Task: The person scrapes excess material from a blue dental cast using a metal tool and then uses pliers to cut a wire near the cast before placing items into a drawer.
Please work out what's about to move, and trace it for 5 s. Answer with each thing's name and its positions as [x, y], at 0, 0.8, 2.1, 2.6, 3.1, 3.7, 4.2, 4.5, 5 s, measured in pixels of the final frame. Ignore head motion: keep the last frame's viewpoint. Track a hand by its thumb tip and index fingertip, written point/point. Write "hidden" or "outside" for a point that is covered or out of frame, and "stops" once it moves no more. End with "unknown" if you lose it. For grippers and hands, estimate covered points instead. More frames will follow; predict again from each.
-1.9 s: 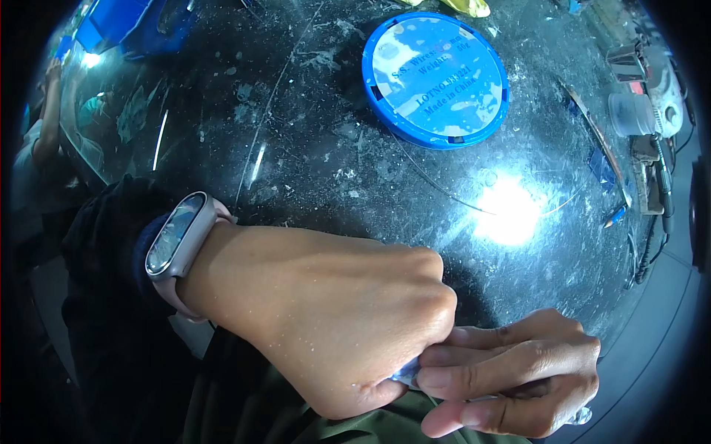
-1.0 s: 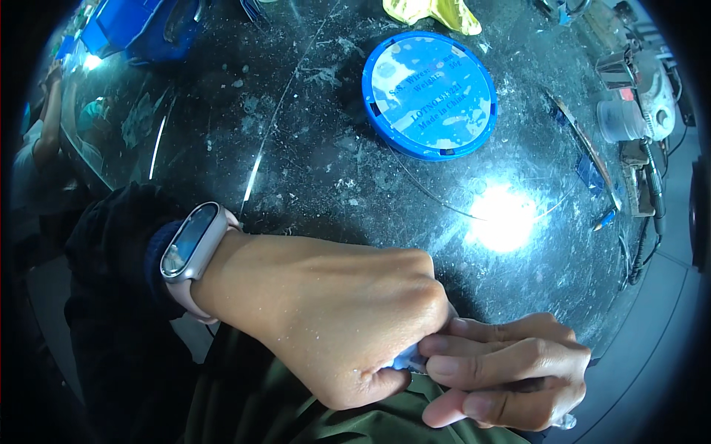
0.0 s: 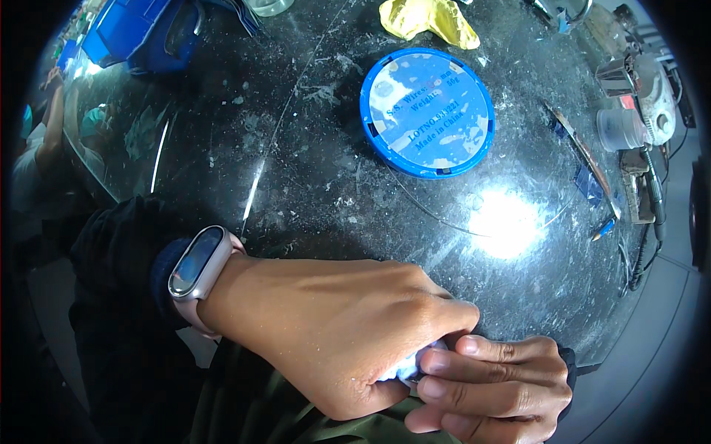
light blue dental cast: [409, 364] [442, 340] [448, 332] [446, 329] [444, 338] [451, 327] [453, 316] [455, 312] [455, 306]
flat steel scalpel: [507, 400] [500, 382] [470, 366] [512, 396] [543, 391] [520, 387] [518, 381] [517, 381] [511, 387]
left hand: [383, 381]/[431, 349] [422, 369]/[502, 311] [441, 363]/[511, 281] [434, 365]/[508, 281] [424, 363]/[513, 291] [445, 320]/[506, 279] [440, 307]/[501, 266] [444, 312]/[506, 256] [457, 326]/[509, 245]
right hand: [412, 422]/[453, 412] [483, 428]/[512, 406] [463, 412]/[493, 387] [463, 396]/[499, 385] [495, 401]/[547, 381] [454, 379]/[495, 380] [451, 370]/[505, 368] [449, 367]/[507, 369] [441, 354]/[493, 370]

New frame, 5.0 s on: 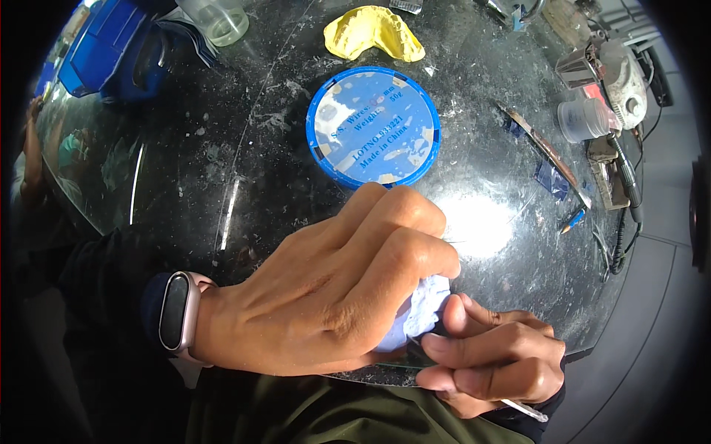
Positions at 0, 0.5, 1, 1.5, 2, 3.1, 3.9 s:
light blue dental cast: [416, 313] [417, 308] [414, 309] [417, 323] [419, 328] stops
flat steel scalpel: [483, 386] [484, 387] [478, 396] [492, 382] [515, 364] [521, 358] [519, 344]
left hand: [425, 331]/[460, 253] [420, 301]/[438, 254] [416, 297]/[446, 250] [420, 297]/[434, 267] [417, 300]/[445, 271] [415, 296]/[436, 271] [424, 310]/[437, 277]
right hand: [410, 359]/[462, 371] [414, 354]/[465, 366] [400, 359]/[450, 366] [434, 372]/[485, 370] [471, 366]/[525, 341] [444, 358]/[505, 345] [449, 360]/[490, 342]

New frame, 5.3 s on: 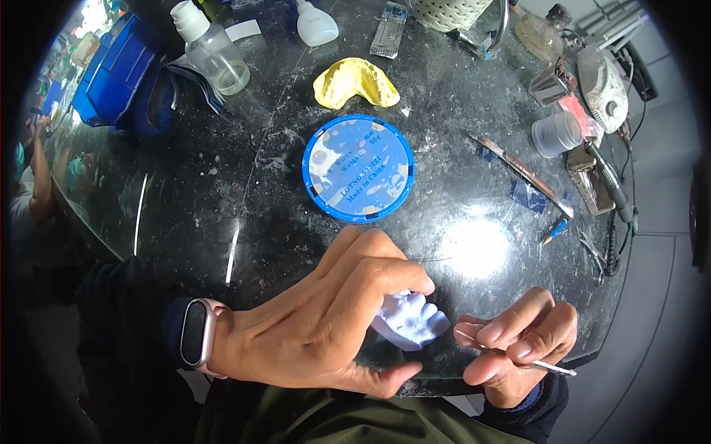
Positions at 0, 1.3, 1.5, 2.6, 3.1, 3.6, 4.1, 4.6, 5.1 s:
light blue dental cast: [407, 317] [398, 333] [397, 324] [418, 317] [417, 307] [420, 277] [417, 291] [419, 282] [409, 291]
flat steel scalpel: [517, 357] [517, 353] [511, 346] [492, 368] [507, 350] [506, 358] [504, 373] [509, 357] [499, 345]
left hand: [410, 365]/[429, 285] [415, 365]/[420, 309] [419, 358]/[417, 302] [398, 335]/[410, 323] [391, 325]/[411, 315] [395, 321]/[418, 319] [405, 336]/[411, 310] [412, 344]/[374, 329] [381, 345]/[353, 337]
right hand: [452, 394]/[518, 345] [437, 375]/[498, 355] [443, 351]/[487, 351] [426, 378]/[490, 359] [460, 367]/[516, 340] [441, 380]/[507, 352] [448, 383]/[509, 363] [442, 365]/[497, 347] [417, 373]/[478, 351]

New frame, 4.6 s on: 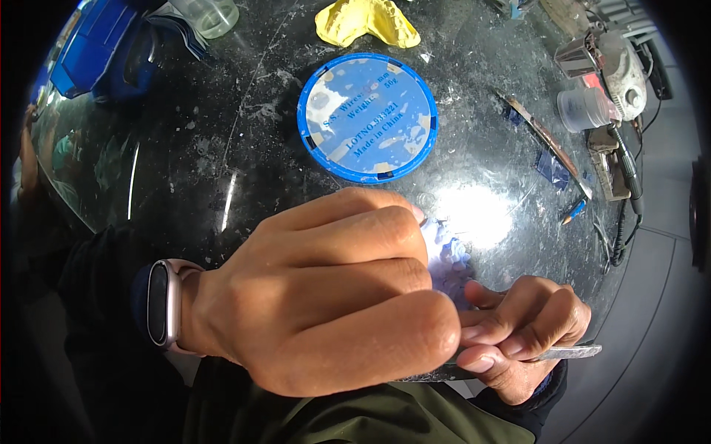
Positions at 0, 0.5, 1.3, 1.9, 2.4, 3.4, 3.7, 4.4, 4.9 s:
light blue dental cast: [444, 266] [427, 275] [420, 334] [420, 339] [420, 332] [425, 308] [426, 280] [434, 300] [429, 294]
flat steel scalpel: [531, 354] [522, 340] [569, 371] [570, 365] [528, 367] [528, 372] [521, 379] stops
left hand: [431, 342]/[387, 326] [390, 337]/[359, 332] [411, 334]/[410, 308] [432, 323]/[455, 285] [425, 329]/[449, 282] [419, 309]/[441, 303] [405, 310]/[479, 282] [436, 355]/[450, 326] [430, 357]/[444, 314]
right hand: [457, 359]/[519, 341] [429, 367]/[499, 346] [457, 366]/[521, 349] [447, 357]/[503, 346] [445, 370]/[513, 352] [446, 366]/[510, 354] [441, 356]/[496, 358] [434, 380]/[504, 371] [430, 371]/[502, 365]

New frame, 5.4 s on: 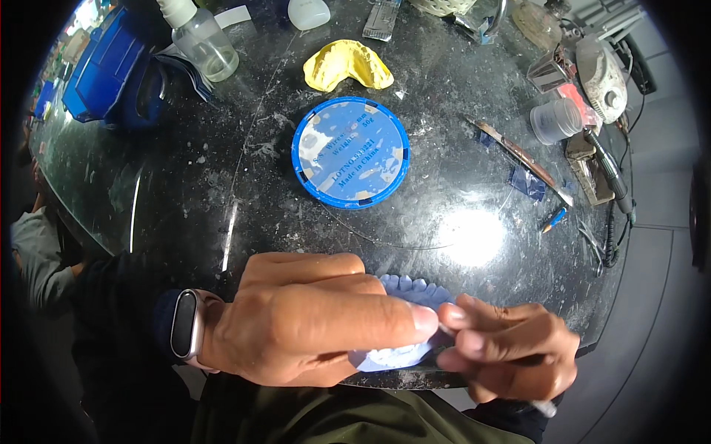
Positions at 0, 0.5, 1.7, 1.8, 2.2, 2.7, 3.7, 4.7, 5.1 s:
light blue dental cast: [400, 320] [416, 304] [387, 284] [387, 279] [371, 286] [371, 281] [373, 275] [373, 282] [369, 284]
flat steel scalpel: [498, 371] [541, 306] [511, 376] [510, 374] [503, 388] [498, 368] [502, 354] [495, 367] [497, 358]
left hand: [388, 334]/[432, 305] [389, 348]/[378, 341] [380, 337]/[391, 348] [377, 332]/[390, 346] [368, 339]/[386, 352] [376, 325]/[399, 334] [379, 318]/[406, 324] [382, 326]/[400, 333] [369, 336]/[389, 340]
right hand: [435, 368]/[484, 369] [489, 296]/[540, 284] [431, 362]/[493, 356] [436, 352]/[494, 349] [424, 351]/[474, 355] [416, 333]/[466, 338] [424, 328]/[462, 326] [420, 333]/[474, 338] [421, 339]/[480, 333]

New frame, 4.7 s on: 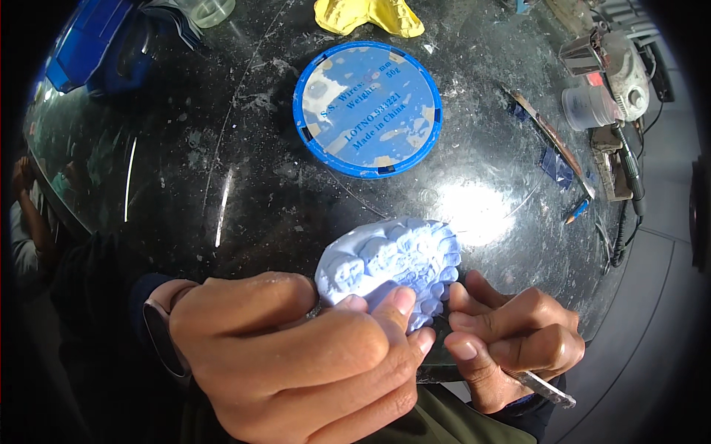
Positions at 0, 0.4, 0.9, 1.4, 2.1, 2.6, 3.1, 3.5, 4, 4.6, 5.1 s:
light blue dental cast: [389, 270] [384, 272] [382, 271] [389, 266] [397, 302] [410, 312] [427, 284] [451, 302] [457, 301] [451, 324] [452, 321]
flat steel scalpel: [520, 375] [530, 367] [520, 384] [532, 366] [591, 290] [587, 297] [592, 301] [606, 274] [524, 211] [536, 206] [536, 206]
left hand: [397, 324]/[419, 335] [381, 335]/[406, 342] [378, 332]/[406, 342] [381, 324]/[408, 337] [375, 361]/[394, 382] [388, 394]/[378, 398] [407, 326]/[407, 296] [425, 339]/[468, 242] [418, 330]/[456, 264] [419, 368]/[451, 294] [407, 369]/[450, 302]
right hand: [439, 332]/[499, 340] [442, 341]/[509, 337] [434, 346]/[482, 350] [451, 344]/[494, 344] [576, 297]/[576, 265] [565, 310]/[578, 271] [539, 279]/[569, 266] [594, 240]/[545, 283] [512, 211]/[547, 237] [453, 342]/[483, 282] [454, 339]/[485, 285]

